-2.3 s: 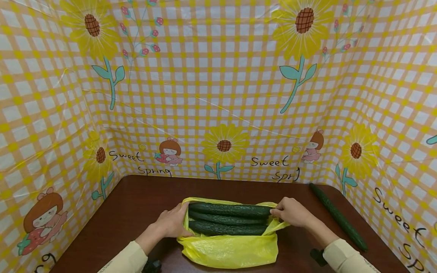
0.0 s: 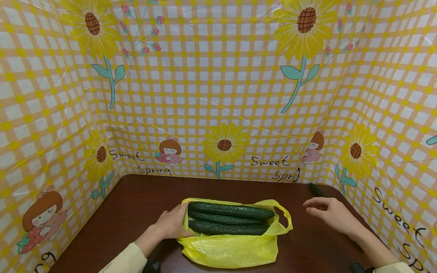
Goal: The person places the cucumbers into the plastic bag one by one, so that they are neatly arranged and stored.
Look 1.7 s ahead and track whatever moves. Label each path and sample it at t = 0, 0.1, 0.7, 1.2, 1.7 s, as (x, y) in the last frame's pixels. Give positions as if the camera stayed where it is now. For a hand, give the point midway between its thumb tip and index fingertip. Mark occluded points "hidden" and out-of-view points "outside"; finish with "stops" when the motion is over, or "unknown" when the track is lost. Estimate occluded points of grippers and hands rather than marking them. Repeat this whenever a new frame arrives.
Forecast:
right hand: (313, 206) (317, 206) (335, 208) (343, 210) (351, 211)

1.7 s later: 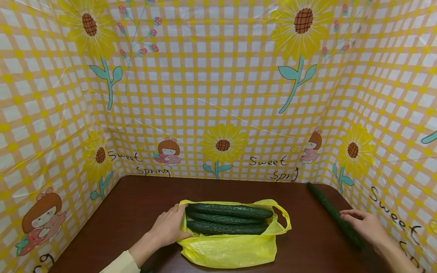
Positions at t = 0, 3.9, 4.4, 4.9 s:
long dark green cucumber: (336, 215) hidden hidden (322, 205)

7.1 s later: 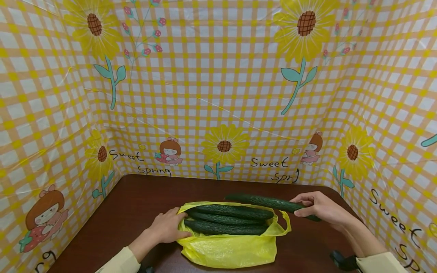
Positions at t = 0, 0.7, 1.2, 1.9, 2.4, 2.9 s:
long dark green cucumber: (273, 204) (254, 211) (239, 213) (228, 217) (224, 219) (223, 219)
right hand: (302, 206) (286, 210) (272, 212) (260, 215) (256, 218) (256, 219)

